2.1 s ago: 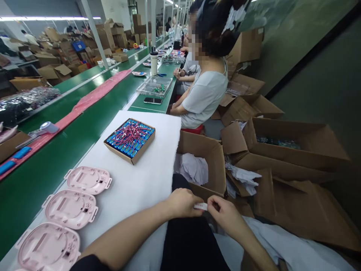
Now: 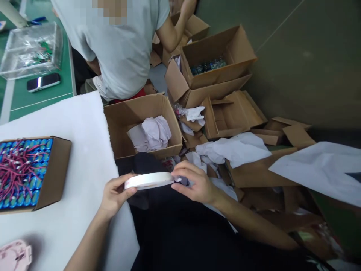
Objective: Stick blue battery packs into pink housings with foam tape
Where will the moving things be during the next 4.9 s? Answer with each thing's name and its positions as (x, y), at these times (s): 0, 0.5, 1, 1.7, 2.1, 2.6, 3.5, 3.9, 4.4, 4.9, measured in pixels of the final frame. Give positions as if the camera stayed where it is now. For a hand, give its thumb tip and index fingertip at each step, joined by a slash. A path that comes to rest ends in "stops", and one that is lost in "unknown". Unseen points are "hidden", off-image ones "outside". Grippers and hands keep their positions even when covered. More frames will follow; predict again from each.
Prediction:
white foam tape roll: (149, 181) (147, 178) (147, 178) (147, 174) (145, 174) (146, 175) (148, 176) (148, 177) (148, 178) (150, 180)
left hand: (137, 188)/(137, 178) (142, 187)/(143, 177) (143, 187)/(144, 178) (141, 190)/(142, 179) (141, 189)/(144, 177) (141, 191)/(144, 179) (143, 197)/(146, 190) (142, 198)/(146, 190) (144, 198)/(148, 193) (146, 200)/(150, 197)
right hand: (173, 183)/(171, 176) (168, 174)/(165, 179) (168, 172)/(164, 178) (169, 175)/(167, 173) (169, 172)/(166, 173) (170, 172)/(167, 176) (172, 178)/(170, 181) (173, 179)/(169, 182) (174, 178)/(171, 183) (178, 176)/(179, 180)

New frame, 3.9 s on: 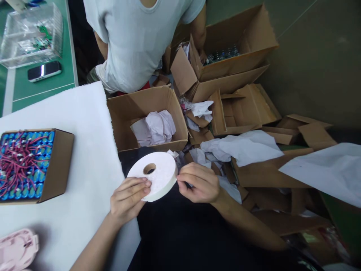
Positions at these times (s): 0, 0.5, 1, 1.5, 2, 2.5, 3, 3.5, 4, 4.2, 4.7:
white foam tape roll: (153, 175) (153, 176) (155, 178) (164, 186) (164, 201) (153, 196) (153, 191) (154, 193) (151, 196) (152, 195) (147, 204)
blue battery pack: hidden hidden hidden hidden hidden hidden (118, 186) (166, 185) (166, 183) (165, 187) (161, 195)
left hand: (146, 196)/(151, 189) (148, 197)/(153, 192) (150, 199)/(155, 197) (151, 210)/(152, 199) (161, 207)/(164, 189) (154, 202)/(157, 189) (151, 194)/(153, 179) (153, 195)/(153, 189) (152, 196)/(149, 198) (153, 196)/(148, 199) (154, 210)/(155, 195)
right hand: (179, 178)/(176, 181) (181, 177)/(178, 183) (185, 175)/(186, 179) (186, 159)/(190, 165) (127, 174)/(137, 170) (12, 205)/(11, 211) (71, 212)/(106, 187) (153, 188)/(156, 184) (158, 200)/(148, 189) (162, 200)/(143, 193) (164, 212)/(146, 198)

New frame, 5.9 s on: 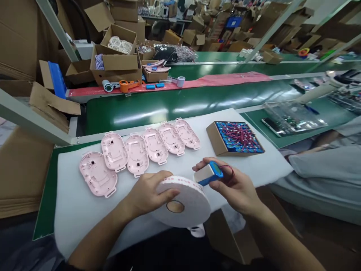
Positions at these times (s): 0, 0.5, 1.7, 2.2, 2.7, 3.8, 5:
white foam tape roll: (179, 202) (179, 214) (176, 197) (176, 195) (176, 193) (185, 200) (181, 201)
pink plastic housing: (187, 134) (187, 134) (189, 136) (188, 106) (192, 103) stops
blue battery pack: (209, 174) (216, 191) (183, 130) (182, 103) (191, 100) stops
blue battery pack: hidden hidden hidden hidden hidden (263, 168) (158, 129)
left hand: (179, 192)/(174, 181) (182, 210)/(174, 198) (175, 190)/(171, 182) unknown
right hand: (209, 180)/(202, 162) (217, 197)/(212, 174) (186, 131)/(178, 130) (190, 96)/(190, 98) (236, 119)/(231, 120) (237, 182)/(231, 165) (163, 138)/(159, 130)

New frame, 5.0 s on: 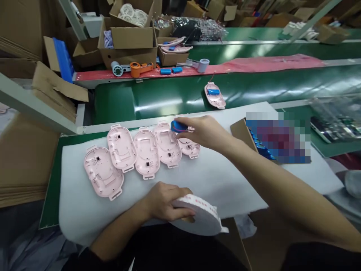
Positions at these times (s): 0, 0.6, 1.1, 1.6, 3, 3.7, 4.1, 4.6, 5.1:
white foam tape roll: (197, 215) (195, 215) (197, 215) (194, 200) (193, 205) (195, 204) (192, 201) (181, 199) (184, 199)
pink plastic housing: (168, 145) (167, 146) (168, 146) (166, 88) (201, 90) stops
blue battery pack: (179, 126) (161, 137) (161, 137) (163, 86) (198, 86) stops
blue battery pack: hidden hidden hidden hidden (268, 168) (263, 196) (271, 225) (300, 239) (258, 223)
left hand: (195, 215)/(192, 199) (197, 220)/(192, 202) (194, 219)/(190, 203) (189, 201)/(183, 190) (189, 196)/(182, 184) (191, 194)/(184, 185) (184, 191)/(177, 181) (168, 185)/(160, 172) (171, 188)/(162, 174)
right hand: (178, 135)/(174, 124) (166, 138)/(165, 137) (168, 132)/(164, 133) (175, 95)/(169, 85) (292, 165)/(271, 157) (251, 200)/(237, 182) (243, 219)/(237, 211) (264, 222)/(263, 227) (248, 226)/(235, 211)

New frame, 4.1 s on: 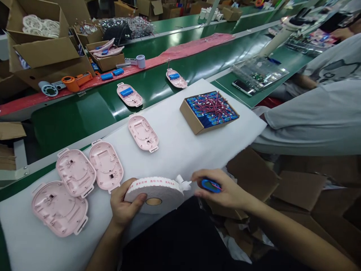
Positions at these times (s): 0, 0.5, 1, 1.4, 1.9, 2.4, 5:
white foam tape roll: (155, 195) (147, 197) (149, 196) (157, 196) (159, 193) (160, 191) (137, 171)
blue battery pack: (211, 185) (242, 182) (215, 182) (194, 174) (206, 184) (206, 106) (102, 68)
left hand: (143, 190)/(139, 183) (127, 192)/(123, 181) (131, 193)/(125, 183) (149, 192)/(143, 183) unknown
right hand: (192, 191)/(190, 185) (208, 184)/(208, 189) (207, 191)/(200, 183) (188, 194)/(176, 175) (181, 198)/(175, 185) (200, 115)/(201, 101) unknown

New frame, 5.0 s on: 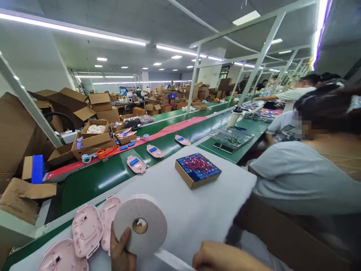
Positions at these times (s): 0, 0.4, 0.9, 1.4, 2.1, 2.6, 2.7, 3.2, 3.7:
white foam tape roll: (140, 226) (148, 235) (151, 235) (153, 236) (153, 237) (155, 238) (154, 238) (154, 236) (164, 270)
blue battery pack: hidden hidden hidden (189, 190) (181, 202) (176, 213) (175, 216) (177, 215) (122, 202)
left hand: (126, 228)/(118, 217) (136, 229)/(129, 219) (139, 228)/(133, 223) (140, 228)/(134, 223) (142, 228)/(135, 220) (143, 231)/(139, 223) (142, 231)/(139, 223) (151, 238)/(145, 225) outside/(145, 249)

